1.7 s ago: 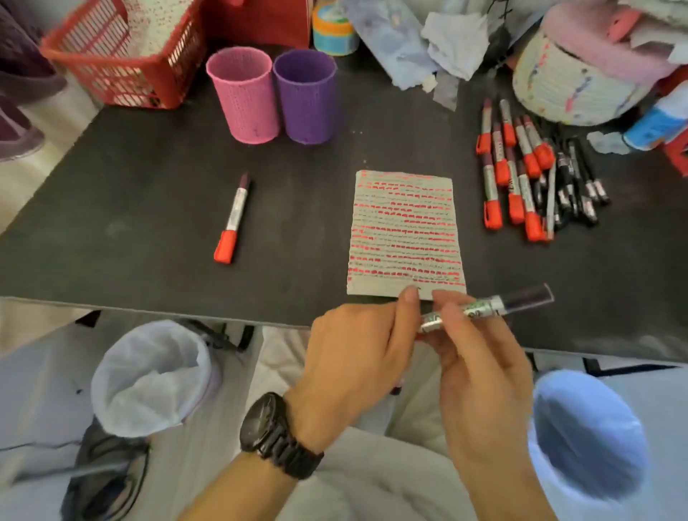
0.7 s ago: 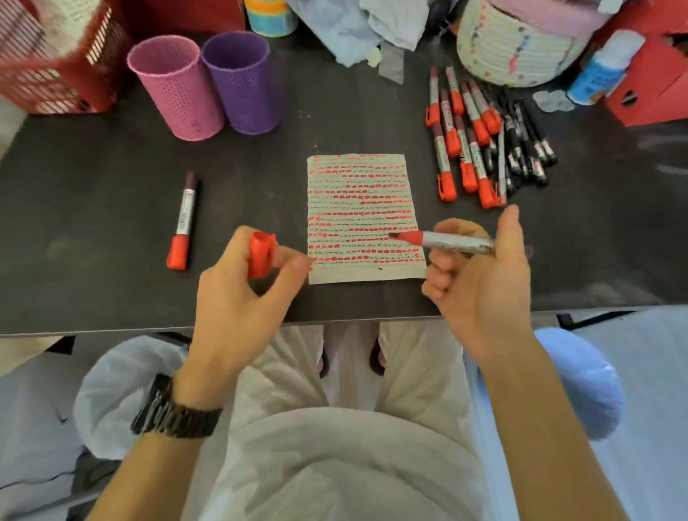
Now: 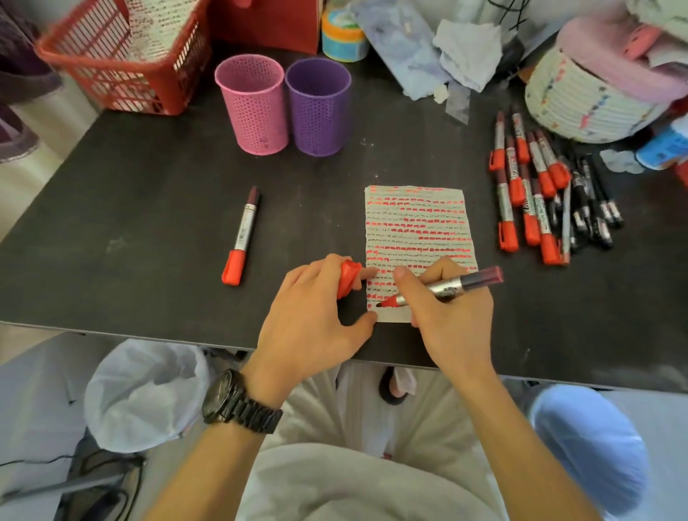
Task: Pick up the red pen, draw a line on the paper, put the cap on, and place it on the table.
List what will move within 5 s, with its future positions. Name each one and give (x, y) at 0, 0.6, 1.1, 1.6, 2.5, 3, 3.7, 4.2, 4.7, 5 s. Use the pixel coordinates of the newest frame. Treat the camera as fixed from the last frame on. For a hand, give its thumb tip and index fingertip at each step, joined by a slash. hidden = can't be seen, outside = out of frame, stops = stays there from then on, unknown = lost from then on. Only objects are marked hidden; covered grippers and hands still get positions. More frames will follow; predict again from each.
red marker pen: (443, 289) (435, 290) (436, 290) (434, 292) (442, 277) (441, 277) (408, 278) (384, 287) (369, 294) (365, 292)
left hand: (376, 316)/(367, 287) (372, 314)/(352, 289) (374, 313)/(355, 288) (372, 313)/(355, 287) (356, 282)/(345, 254) (363, 280)/(365, 237) (346, 264)/(358, 263) (329, 259)/(346, 277) stops
right hand: (401, 266)/(417, 292) (395, 273)/(402, 293) (397, 274)/(403, 292) (394, 274)/(402, 294) (446, 267)/(433, 272) (452, 259)/(434, 271) (425, 249)/(416, 282) (407, 267)/(394, 275) (386, 284)/(380, 311) (387, 281)/(378, 307)

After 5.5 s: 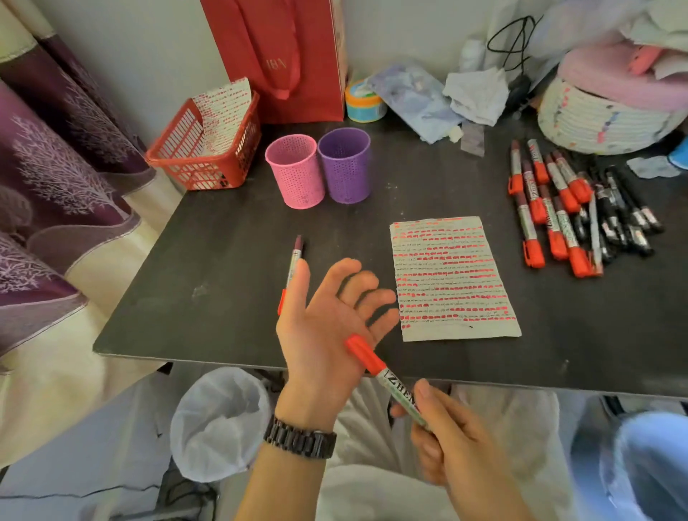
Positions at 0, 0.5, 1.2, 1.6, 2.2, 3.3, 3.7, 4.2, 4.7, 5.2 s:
red marker pen: (396, 388) (445, 462) (422, 432) (400, 392) (273, 267) (281, 270) stops
red marker cap: (363, 353) (425, 423) (389, 398) (360, 387) (257, 288) (274, 302) (273, 302) stops
red marker cap: (533, 254) (533, 254) (533, 254) (533, 254) (533, 254) (533, 254) (533, 254) (533, 254) (536, 261) (497, 253)
left hand: (307, 258)/(364, 269) (404, 322)/(392, 373) (391, 328)/(409, 362) (372, 389)/(387, 378) (245, 285)/(252, 290) (286, 289)/(277, 272) (287, 293)/(278, 274) (404, 277)/(400, 239) stops
right hand: (418, 380)/(387, 411) (462, 476)/(432, 504) (437, 431)/(416, 460) (415, 392)/(433, 392) (436, 333)/(454, 318) (419, 325)/(447, 321) (437, 323)/(449, 312) (504, 209)/(523, 203) (503, 209)/(535, 201) (520, 208)/(506, 222)

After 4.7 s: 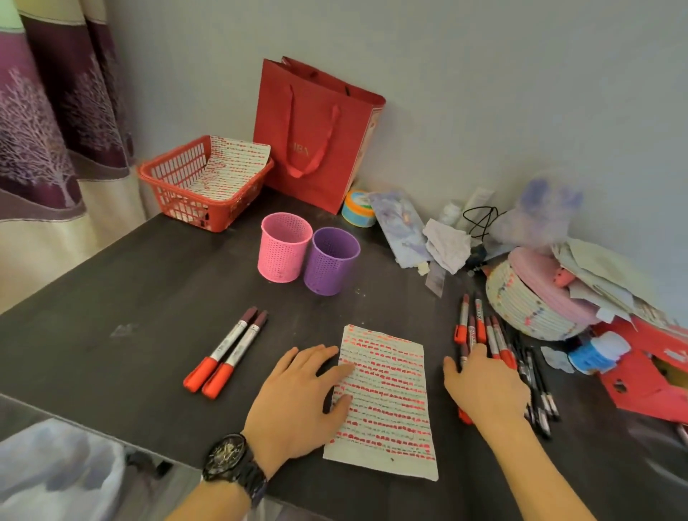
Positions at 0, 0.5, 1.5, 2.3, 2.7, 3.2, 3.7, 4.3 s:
red marker pen: (463, 378) (462, 374) outside outside (453, 471) (410, 423) (392, 429) (385, 428)
red marker cap: (464, 416) (440, 402) hidden outside (294, 417) (316, 419) stops
left hand: (350, 394)/(354, 355) (351, 393)/(354, 355) outside outside (321, 405)/(310, 415) (335, 447)/(349, 421) (332, 447)/(342, 412) (332, 448)/(341, 422)
right hand: (449, 355)/(474, 358) (467, 366)/(452, 373) (440, 518)/outside (513, 508)/outside (510, 447)/(436, 442) (382, 391)/(378, 404) (360, 411)/(365, 429) (356, 408)/(360, 428)

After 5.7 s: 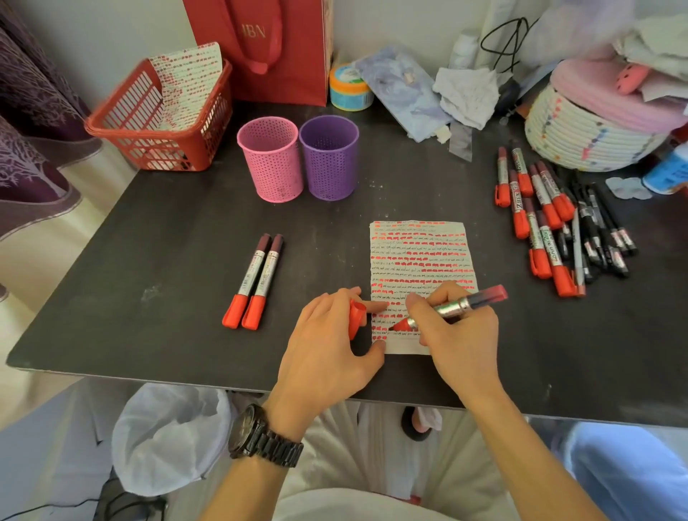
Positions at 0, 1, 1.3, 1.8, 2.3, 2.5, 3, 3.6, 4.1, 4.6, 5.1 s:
red marker pen: (450, 309) (501, 460) (482, 491) (455, 500) (448, 479) (462, 440) (480, 350) (531, 359) (449, 361) (310, 332) (221, 271)
red marker cap: (357, 318) (370, 433) (375, 470) (388, 486) (392, 459) (409, 406) (477, 330) (533, 339) (415, 348) (258, 347) (213, 303)
left hand: (384, 343)/(390, 311) (381, 447)/(390, 450) (397, 481)/(399, 455) (408, 506)/(421, 478) (416, 477)/(430, 446) (439, 433)/(423, 325) (468, 210)/(459, 271) (545, 228)/(526, 283) (427, 360)/(448, 344) (279, 354)/(285, 337) (208, 285)/(210, 279)
right hand: (409, 293)/(416, 313) (509, 470)/(504, 470) (501, 498)/(485, 488) (470, 499)/(462, 500) (460, 487)/(449, 467) (503, 463)/(462, 420) (516, 381)/(482, 378) (572, 384)/(533, 386) (473, 362)/(475, 357) (400, 358)/(396, 323) (474, 336)/(488, 312)

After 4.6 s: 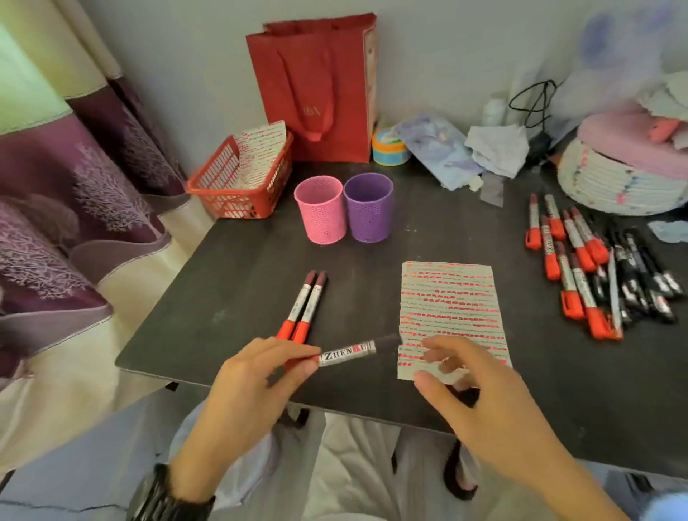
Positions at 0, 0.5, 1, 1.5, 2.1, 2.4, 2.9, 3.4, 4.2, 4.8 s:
red marker pen: (344, 353) (275, 300) (287, 305) stops
red marker pen: (534, 219) (534, 219) (534, 219) (534, 219) (534, 219) (534, 219) (530, 220) (524, 221) (503, 483) (479, 513)
red marker cap: (301, 362) (267, 326) (277, 331) (283, 330) (275, 332) stops
red marker cap: (533, 238) (533, 238) (533, 238) (533, 238) (533, 238) (533, 238) (528, 242) (522, 245) (443, 474) (424, 492)
left hand: (318, 369)/(323, 355) (264, 310)/(266, 306) (270, 314)/(278, 309) (278, 311)/(284, 303) (424, 319)/(424, 286) (419, 318)/(423, 292) (413, 311)/(422, 292) (413, 315)/(422, 294) (414, 393)/(427, 382) (442, 484)/outside
right hand: (419, 378)/(419, 349) (499, 370)/(517, 350) (498, 372)/(514, 347) (501, 368)/(513, 348) (493, 367)/(507, 337) (513, 298)/(515, 282) (513, 235)/(525, 232) (521, 228)/(515, 238) (501, 499)/(475, 477) (500, 475)/(497, 503)

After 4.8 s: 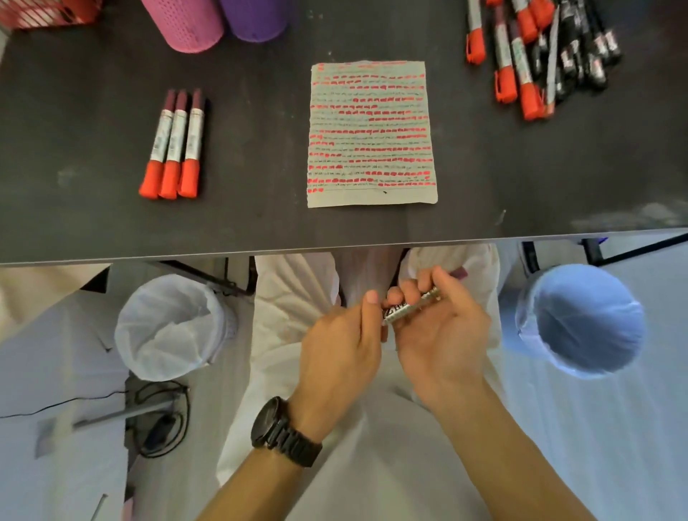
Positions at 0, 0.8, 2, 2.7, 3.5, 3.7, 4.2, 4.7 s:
red marker pen: (409, 307) (501, 232) (376, 145) (377, 150) (382, 153) (383, 154) (381, 151) (403, 137)
red marker cap: (353, 300) (329, 329) (294, 171) (289, 169) (293, 172) (292, 172) (293, 172) (287, 167)
left hand: (372, 291)/(378, 339) (314, 283)/(336, 352) (327, 196)/(296, 166) (326, 192)/(293, 155) (327, 195)/(301, 167) (327, 193)/(300, 162) (328, 196)/(301, 166) (328, 192)/(300, 153)
right hand: (427, 269)/(423, 292) (525, 160)/(546, 222) (345, 141)/(353, 161) (343, 145)/(350, 168) (349, 150)/(355, 171) (349, 152)/(354, 170) (349, 146)/(355, 168) (366, 123)/(369, 144)

